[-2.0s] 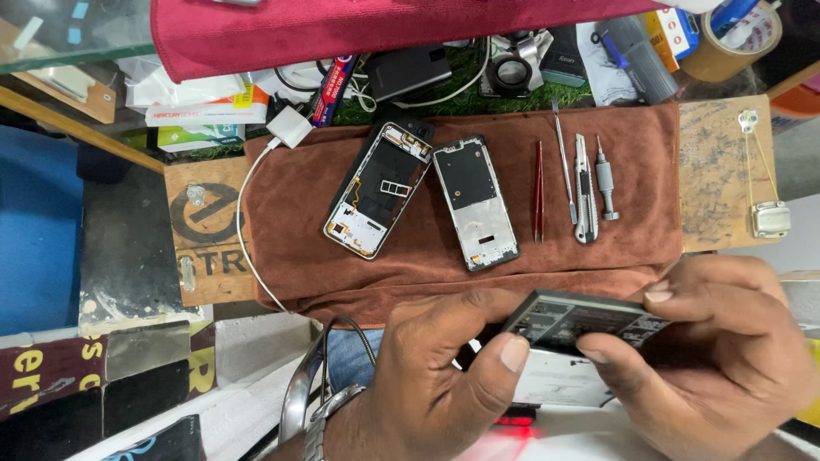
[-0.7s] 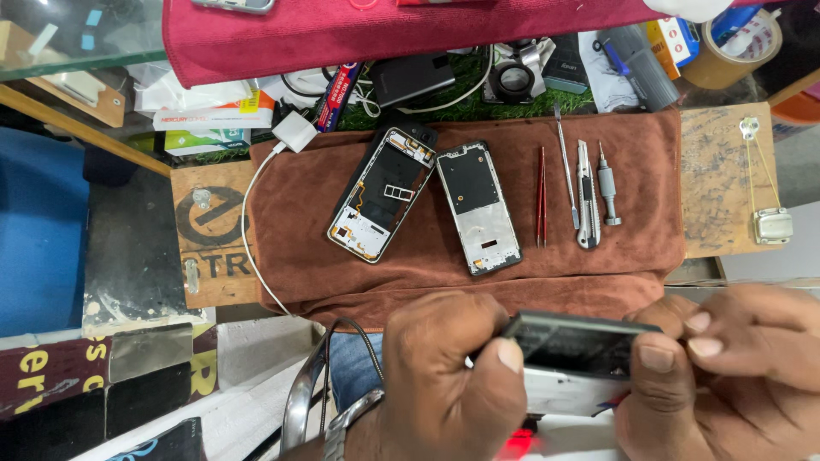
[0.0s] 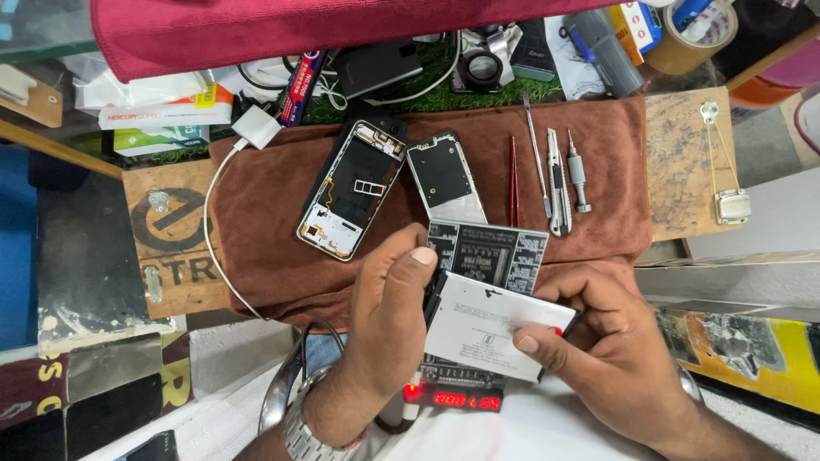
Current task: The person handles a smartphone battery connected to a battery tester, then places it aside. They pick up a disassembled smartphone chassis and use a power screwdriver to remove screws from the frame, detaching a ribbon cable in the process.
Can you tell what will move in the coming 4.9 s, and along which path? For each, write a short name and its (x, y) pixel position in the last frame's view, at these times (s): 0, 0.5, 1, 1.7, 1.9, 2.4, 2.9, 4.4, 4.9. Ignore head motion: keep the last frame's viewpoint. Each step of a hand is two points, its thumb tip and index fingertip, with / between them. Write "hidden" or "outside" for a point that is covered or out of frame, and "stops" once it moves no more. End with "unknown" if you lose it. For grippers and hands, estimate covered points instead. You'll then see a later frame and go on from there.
black battery tester board with red LED display: (480, 275) (480, 311) (457, 279) (300, 199) (329, 215) (335, 231) (337, 226) (448, 356) (440, 351)
flat silver smartphone battery: (497, 328) (640, 277) (647, 266) (588, 241) (581, 244) (550, 243) (488, 275) (667, 395) (672, 394)
phone chassis with silver and black plate and green circuit board: (447, 186) (447, 186) (447, 186) (447, 186) (447, 186) (447, 186) (444, 186) (409, 260) (423, 249)
left hand: (424, 251)/(450, 282) (437, 254)/(462, 208) (447, 278)/(408, 161) (241, 197)/(295, 134) (292, 209)/(338, 158) (301, 222)/(319, 175) (305, 211)/(320, 172) (419, 361)/(425, 344) (416, 357)/(425, 340)
right hand: (527, 340)/(532, 308) (628, 252)/(596, 262) (634, 239)/(564, 266) (677, 208)/(542, 215) (697, 192)/(518, 222) (618, 189)/(526, 229) (445, 233)/(492, 194) (622, 303)/(578, 292) (630, 297)/(597, 280)

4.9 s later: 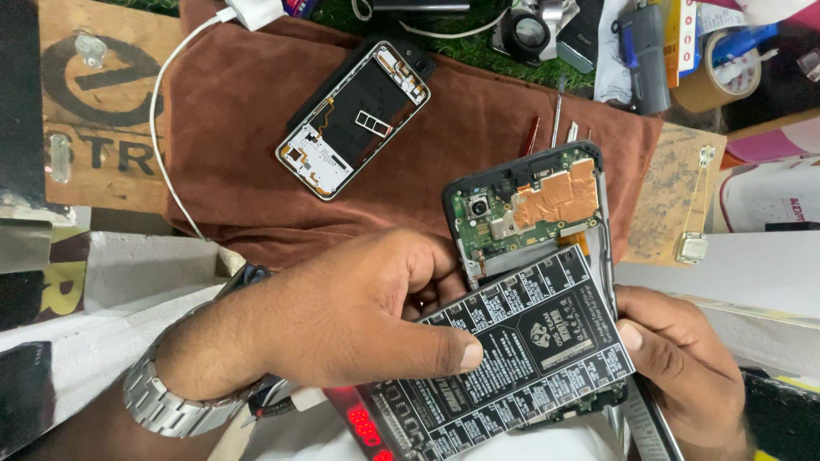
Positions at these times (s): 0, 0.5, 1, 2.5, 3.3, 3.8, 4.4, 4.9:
black battery tester board with red LED display: (493, 359) (490, 361) (479, 359) (429, 297) (429, 297) (427, 298) (430, 306) (432, 314)
flat silver smartphone battery: (651, 429) (651, 422) (656, 416) (712, 460) (718, 454) (722, 455) (709, 443) hidden
phone chassis with silver and black plate and green circuit board: (533, 243) (534, 250) (532, 252) (583, 369) (589, 359) (586, 367) (572, 381) (572, 381)
left hand: (475, 364)/(464, 338) (474, 360)/(467, 333) (463, 358)/(456, 337) (420, 259)/(385, 266) (419, 259)/(386, 262) (417, 260)/(385, 260) (418, 272)/(388, 272) (421, 280)/(392, 277)
right hand: (641, 332)/(601, 304) (635, 320)/(587, 301) (636, 316)/(583, 301) (650, 379)/(610, 372) (656, 384)/(608, 393) (655, 380)/(617, 389) (643, 377)/(598, 368) (648, 372)/(607, 360)

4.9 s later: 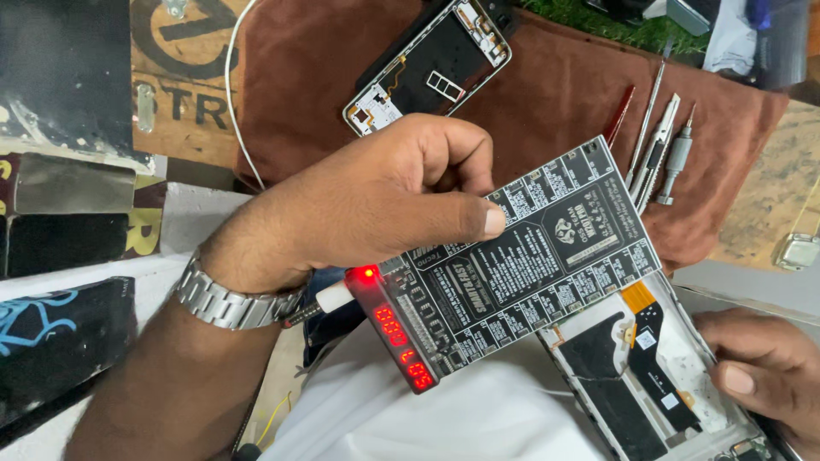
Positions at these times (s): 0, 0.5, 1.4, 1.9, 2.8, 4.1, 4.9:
black battery tester board with red LED display: (507, 262) (507, 269) (504, 269) (500, 268) (527, 209) (531, 184) (566, 179)
flat silver smartphone battery: hidden hidden hidden hidden (735, 381) (661, 336) (614, 346)
phone chassis with silver and black plate and green circuit board: (638, 365) (635, 362) (632, 361) (625, 359) (638, 261) (683, 177) (683, 177)
left hand: (501, 227)/(469, 223) (505, 233)/(469, 225) (501, 233)/(465, 227) (494, 225)/(465, 226) (510, 167)/(502, 178) (476, 162)/(593, 156) (546, 276)/(539, 151)
right hand: (726, 372)/(674, 356) (723, 368)/(671, 356) (709, 362)/(667, 353) (713, 364)/(660, 354) (690, 273)/(648, 265) (615, 330)/(682, 321) (646, 339)/(634, 318)

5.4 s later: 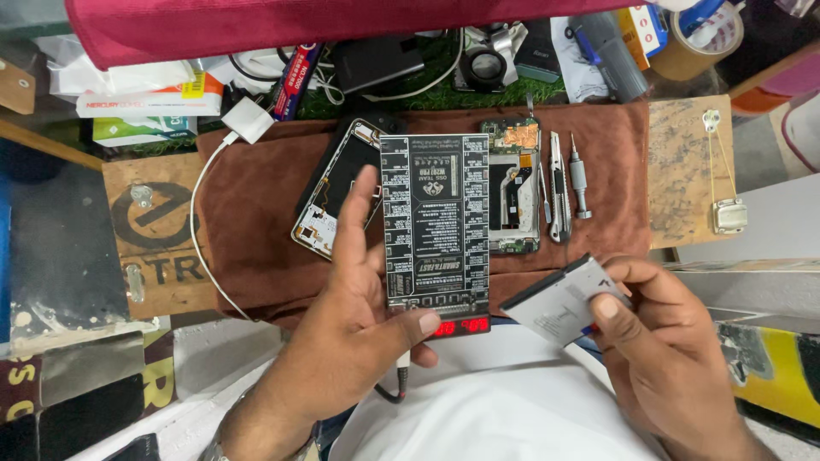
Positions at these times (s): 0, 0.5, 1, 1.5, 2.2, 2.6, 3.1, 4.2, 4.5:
black battery tester board with red LED display: (437, 233) (414, 211) (414, 215) (414, 218) (408, 227) (421, 228) (412, 218) (443, 177) (411, 151)
flat silver smartphone battery: (564, 303) (562, 348) (552, 347) (553, 345) (557, 349) (560, 342) (559, 343) (511, 252) (416, 241)
left hand: (430, 313)/(371, 174) (463, 304)/(401, 240) (469, 300)/(404, 240) (468, 299)/(403, 241) (474, 304)/(388, 270) (469, 300)/(401, 265) (465, 290)/(401, 249) (449, 298)/(452, 241) (412, 269)/(425, 223)
right hand: (604, 304)/(596, 280) (578, 350)/(600, 318) (566, 358)/(581, 327) (556, 355)/(573, 320) (563, 355)/(573, 323) (570, 342)/(585, 313) (569, 344)/(585, 323) (521, 293)/(521, 243) (484, 329)/(488, 294)

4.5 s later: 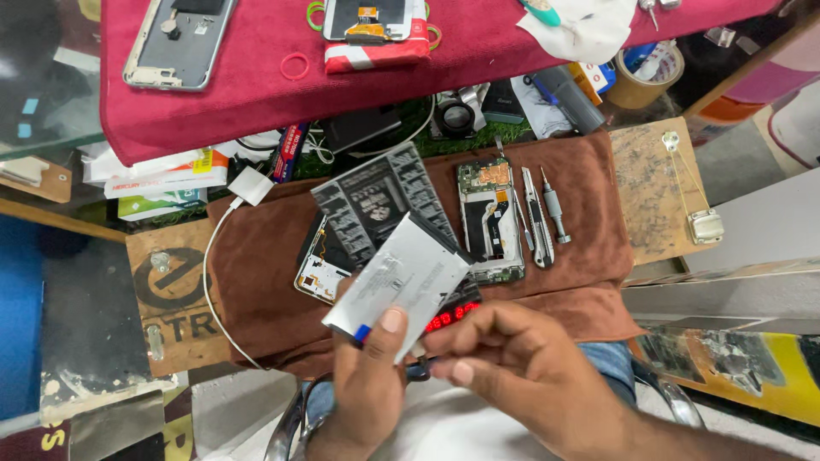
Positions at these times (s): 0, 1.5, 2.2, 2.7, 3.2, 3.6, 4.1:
black battery tester board with red LED display: (384, 211) (397, 235) (397, 243) (401, 242) (404, 245) (421, 254) (400, 249)
flat silver smartphone battery: (397, 288) (387, 286) (389, 291) (391, 292) (395, 295) (414, 302) (389, 272)
left hand: (394, 314)/(406, 271) (357, 305)/(365, 268) (368, 309)/(372, 282) (368, 315)/(373, 281) (377, 314)/(378, 291) (407, 327)/(394, 311) (378, 283)/(363, 254)
right hand: (469, 363)/(470, 330) (504, 308)/(484, 282) (498, 304)/(482, 285) (499, 307)/(484, 289) (496, 305)/(483, 291) (500, 300)/(493, 291) (493, 297)/(468, 278)

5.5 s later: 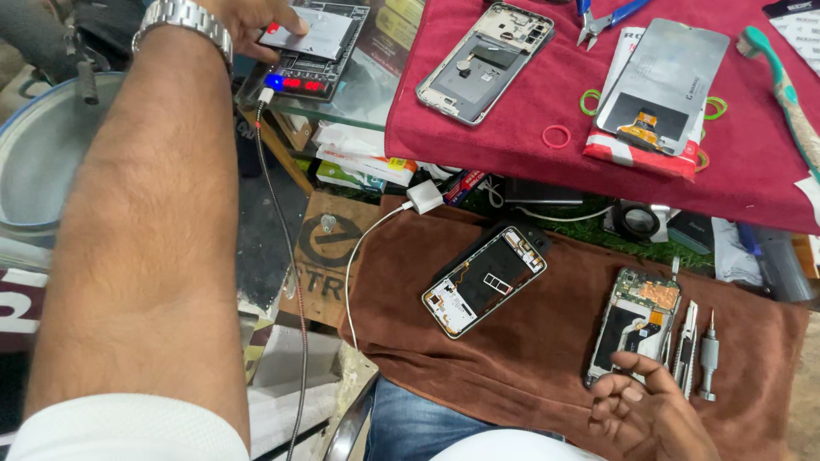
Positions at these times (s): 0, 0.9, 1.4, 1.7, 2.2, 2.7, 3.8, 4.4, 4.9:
black battery tester board with red LED display: (311, 61) (395, 94) stops
flat silver smartphone battery: (311, 31) (301, 53) (301, 53) (301, 53) (301, 53) (301, 53) (301, 53) (301, 53) hidden
phone chassis with silver and black plate and green circuit board: (633, 330) (633, 330) (633, 330) (633, 330) (527, 362) (523, 360) (524, 340) (570, 296) (532, 251)
gray and blue power screwdriver: (776, 260) (776, 260) (776, 260) (776, 260) (776, 260) (760, 242) (744, 432) outside outside
left hand: (301, 28)/(291, 16) (378, 54)/(358, 52) (578, 370)/(583, 347) (594, 393)/(591, 356) (564, 330)/(592, 318) (553, 326)/(579, 311) (518, 280)/(586, 290) (528, 235)/(641, 233) (481, 221)/(567, 190)
right hand: (626, 399)/(617, 356) (620, 379)/(612, 356) (658, 382)/(674, 389) (649, 374)/(655, 385) (705, 291)/(717, 289) (745, 253)/(811, 232) (786, 449)/(748, 387) outside/(716, 448) outside

